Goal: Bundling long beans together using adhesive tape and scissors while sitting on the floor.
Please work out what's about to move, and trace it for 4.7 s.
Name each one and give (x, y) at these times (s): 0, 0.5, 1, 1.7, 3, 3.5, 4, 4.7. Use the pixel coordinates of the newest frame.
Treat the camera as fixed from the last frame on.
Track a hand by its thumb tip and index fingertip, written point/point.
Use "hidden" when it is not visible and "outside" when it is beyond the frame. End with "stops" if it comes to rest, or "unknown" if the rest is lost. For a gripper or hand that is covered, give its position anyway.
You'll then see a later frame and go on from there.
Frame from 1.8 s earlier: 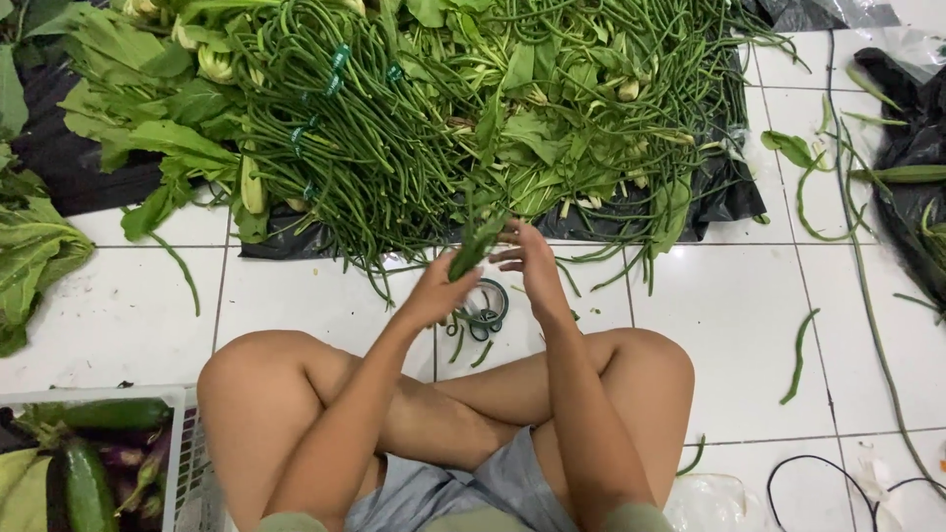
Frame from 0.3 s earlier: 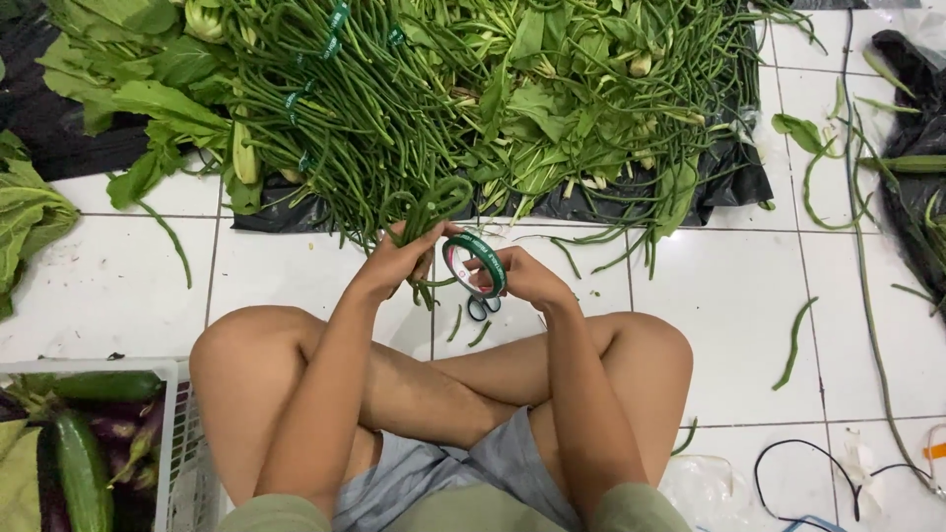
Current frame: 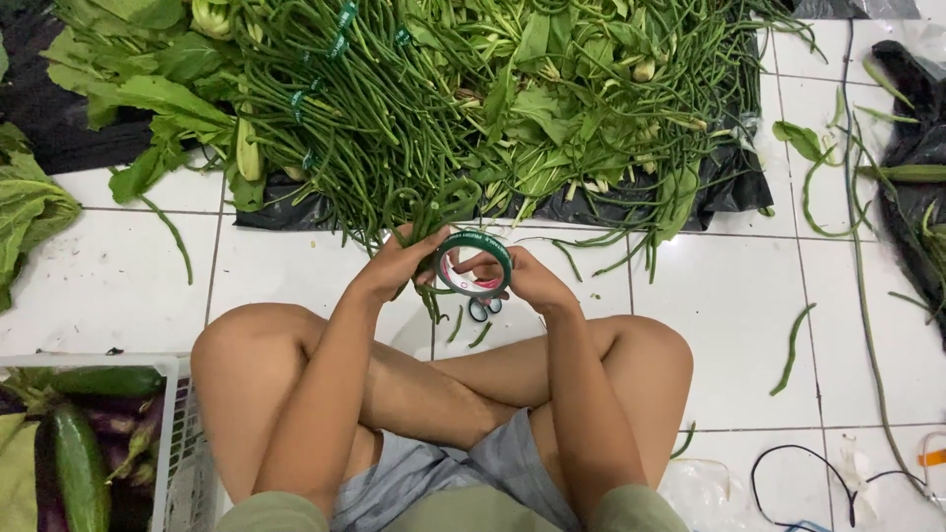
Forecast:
folded bundle of long beans: (424, 241) (420, 241) (420, 245) (420, 248) (434, 257) (450, 260) (452, 272) (458, 265)
green adhesive tape roll: (475, 263) (461, 268) (460, 274) (459, 277) (459, 280) (459, 289) (465, 285) (473, 277)
left hand: (443, 231)/(450, 249) (446, 222)/(443, 255) (447, 226)/(441, 257) (449, 229)/(443, 259) (452, 272)/(435, 237) (453, 281)/(447, 246) (459, 286)/(458, 266) (469, 264)/(464, 271)
right hand: (475, 270)/(465, 271) (507, 243)/(487, 230) (494, 254)/(486, 248) (489, 251)/(484, 249) (487, 277)/(482, 274) (471, 275)/(465, 276) (469, 270)/(465, 270) (474, 261)/(476, 253)

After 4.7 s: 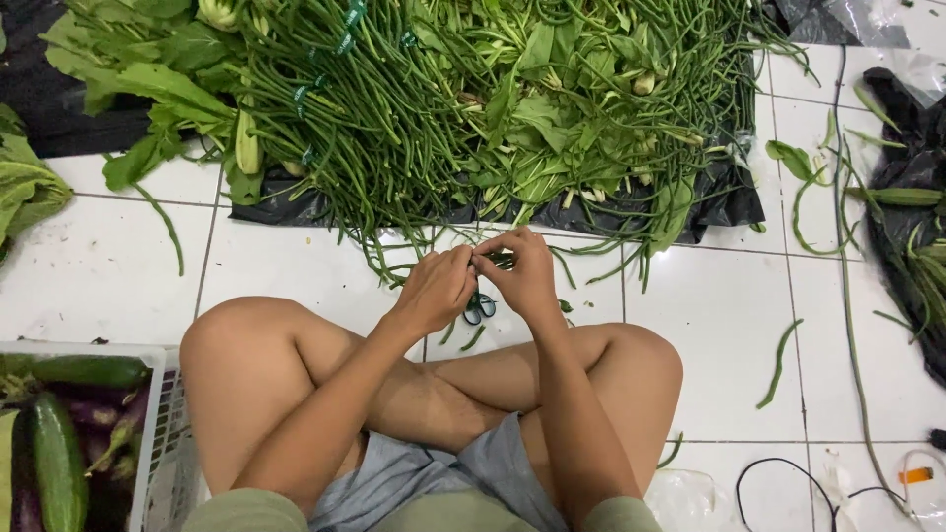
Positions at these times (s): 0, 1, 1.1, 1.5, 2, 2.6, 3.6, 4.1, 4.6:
folded bundle of long beans: (461, 265) (469, 268) (471, 274) (473, 311) (459, 293) (443, 243) (450, 245) (445, 243) (438, 243)
green adhesive tape roll: (476, 276) (475, 284) (475, 288) (493, 264) (503, 236) (482, 251) (480, 254) (481, 263) (467, 259)
left hand: (472, 264)/(466, 270) (472, 258)/(487, 247) (477, 265)/(493, 256) (494, 312)/(503, 308) (487, 291)/(495, 285) (448, 240)/(448, 238) (451, 227)/(454, 235) (474, 245)/(450, 234) (449, 227)/(436, 230)
right hand: (477, 261)/(479, 253) (485, 262)/(474, 256) (492, 262)/(482, 261) (503, 243)/(490, 245) (528, 223)/(493, 211) (496, 253)/(485, 250) (484, 259)/(480, 265) (476, 263)/(472, 263) (483, 257)/(467, 265)

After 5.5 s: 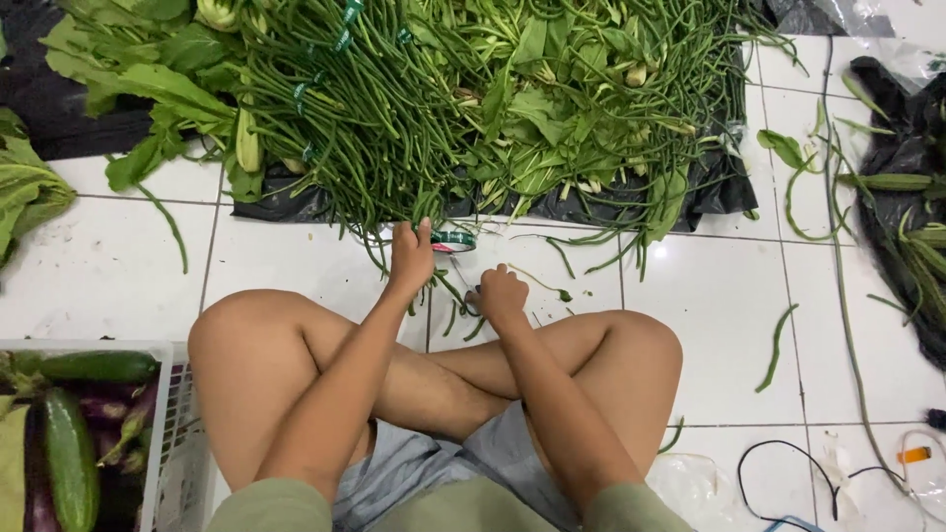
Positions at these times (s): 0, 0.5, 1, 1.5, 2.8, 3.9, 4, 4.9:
folded bundle of long beans: (421, 236) (423, 234) (425, 234) (431, 233) (440, 242) (407, 224) (401, 218) (419, 216)
scissors: (470, 293) (491, 291) (458, 287) (456, 284) (457, 278) (522, 282) stops
left hand: (424, 219)/(410, 225) (424, 219)/(410, 225) (424, 218)/(413, 223) (433, 218)/(418, 225) (444, 228)/(430, 232) (426, 218)/(427, 229) (419, 212)/(423, 215) (421, 195)/(422, 187)
right hand: (473, 298)/(493, 288) (497, 301)/(516, 304) (464, 273)/(459, 309) (472, 266)/(453, 305) (469, 269)/(454, 298) (538, 285)/(541, 293) (544, 283)/(543, 290) (423, 248)/(424, 241)

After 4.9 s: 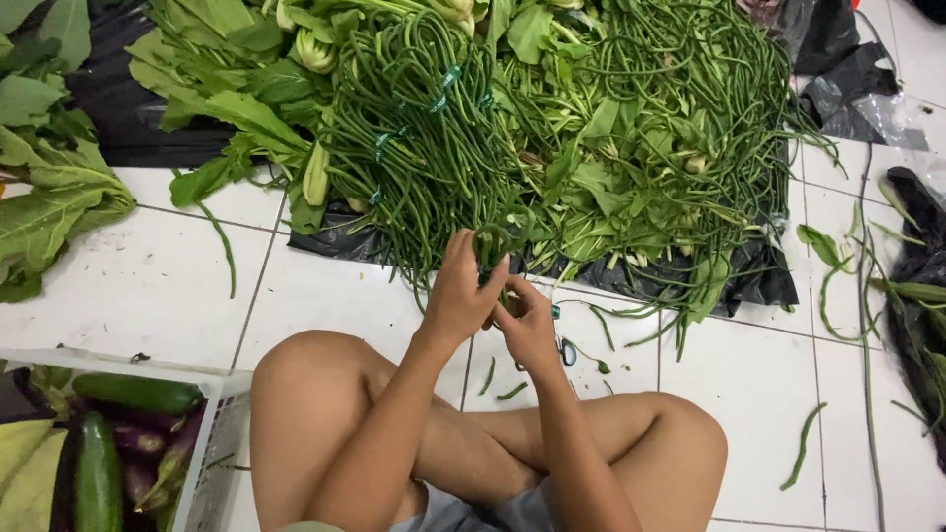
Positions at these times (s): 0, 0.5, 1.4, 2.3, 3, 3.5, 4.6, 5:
folded bundle of long beans: (489, 269) (487, 257) (522, 147) (473, 111) (430, 80) stops
left hand: (504, 254)/(500, 243) (490, 236)/(501, 256) (483, 211)/(455, 195) (483, 212)/(473, 206) (514, 254)/(505, 248) (512, 258)/(506, 253) (565, 285)/(564, 246) (533, 247)/(545, 249)
right hand: (485, 298)/(486, 291) (487, 289)/(492, 275) (505, 177)/(525, 173) (443, 131)/(474, 85) (573, 329)/(577, 312) (612, 281)/(633, 265) (576, 283)/(574, 277) (591, 294)/(590, 293)

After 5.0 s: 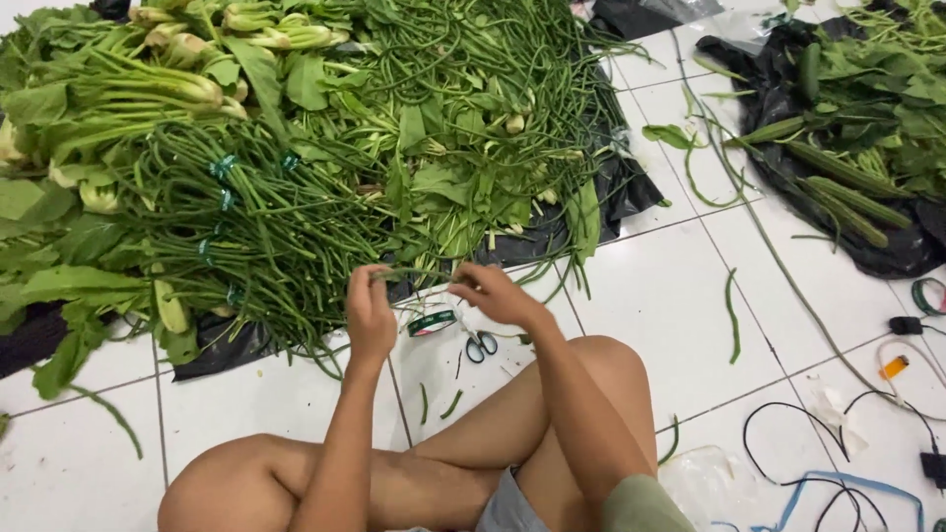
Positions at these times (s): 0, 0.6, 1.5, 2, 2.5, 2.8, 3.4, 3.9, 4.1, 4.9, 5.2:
small bunch of loose long beans: (414, 273) (406, 272) (374, 281) (344, 252) (347, 251) (347, 251) (358, 245) (423, 286) (421, 282) (382, 267) (375, 265)
left hand: (375, 275)/(391, 271) (391, 276)/(400, 283) (365, 271)/(379, 269) (341, 268)/(354, 254) (345, 270)/(356, 255) (345, 269)/(357, 257) (354, 262)/(366, 251) (410, 292)/(429, 282) (421, 285)/(439, 281) (375, 269)/(390, 275) (373, 265)/(389, 278)
right hand: (452, 289)/(454, 287) (460, 276)/(453, 283) (500, 252)/(504, 243) (503, 250)/(498, 244) (487, 254)/(488, 250) (495, 263)/(495, 256) (490, 217)/(478, 218) (438, 297)/(419, 265) (432, 305)/(412, 258) (531, 269)/(534, 256) (518, 265)/(523, 262)

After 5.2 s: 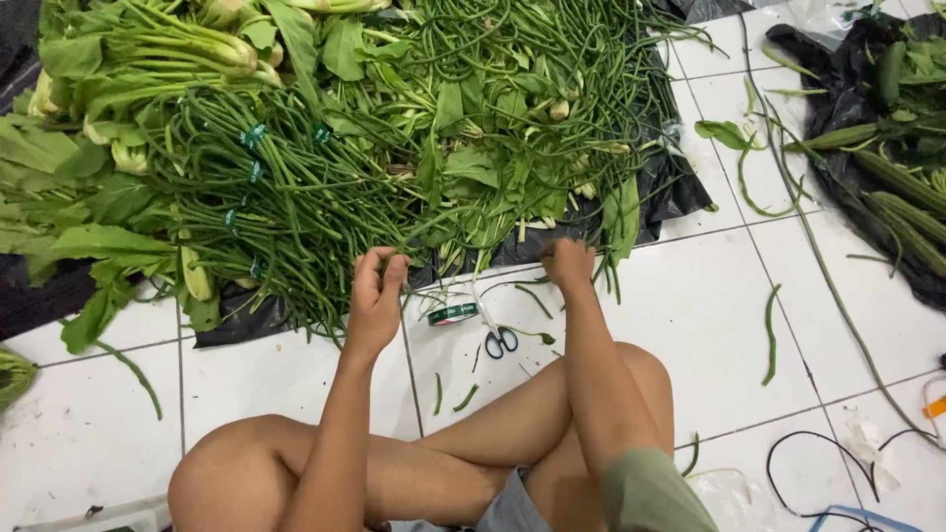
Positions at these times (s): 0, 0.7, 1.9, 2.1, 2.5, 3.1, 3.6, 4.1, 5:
small bunch of loose long beans: (396, 256) (402, 253) (452, 288) (484, 331) (455, 311) (446, 295) (413, 266) (415, 283) (421, 290)
left hand: (394, 256)/(410, 270) (391, 260)/(416, 259) (430, 292)/(465, 297) (471, 335)/(491, 339) (450, 308)/(459, 322) (402, 289)/(425, 308) (322, 276)/(349, 296) (387, 293)/(389, 313) (423, 305)/(430, 329)
right hand: (543, 262)/(549, 259) (500, 258)/(496, 243) (525, 353)/(523, 322) (496, 347)/(491, 307) (473, 339)/(472, 285) (503, 275)/(503, 284) (523, 268)/(521, 291) (501, 320)/(509, 303) (580, 230)/(571, 222)

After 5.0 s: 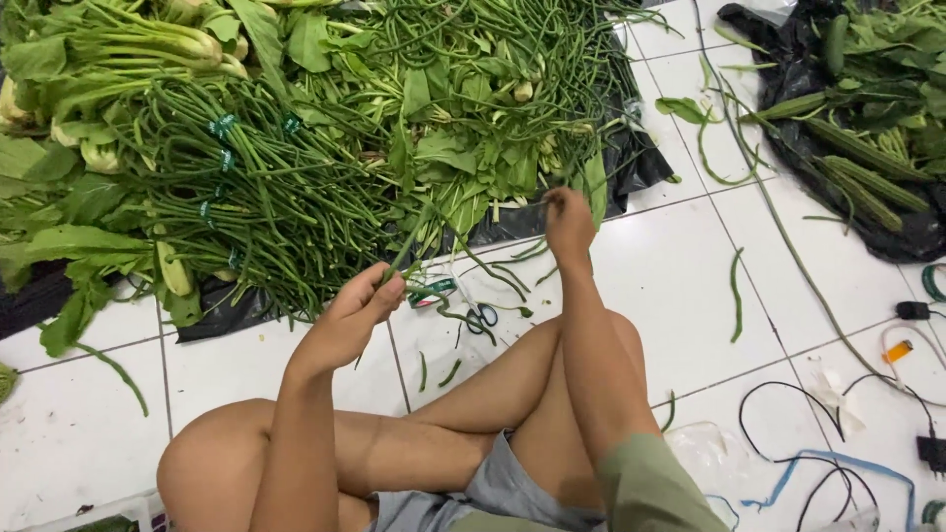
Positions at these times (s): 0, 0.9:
small bunch of loose long beans: (399, 263) (412, 311)
left hand: (402, 276)/(410, 300) (432, 284)/(431, 297)
right hand: (555, 207)/(545, 200) (393, 344)/(386, 352)

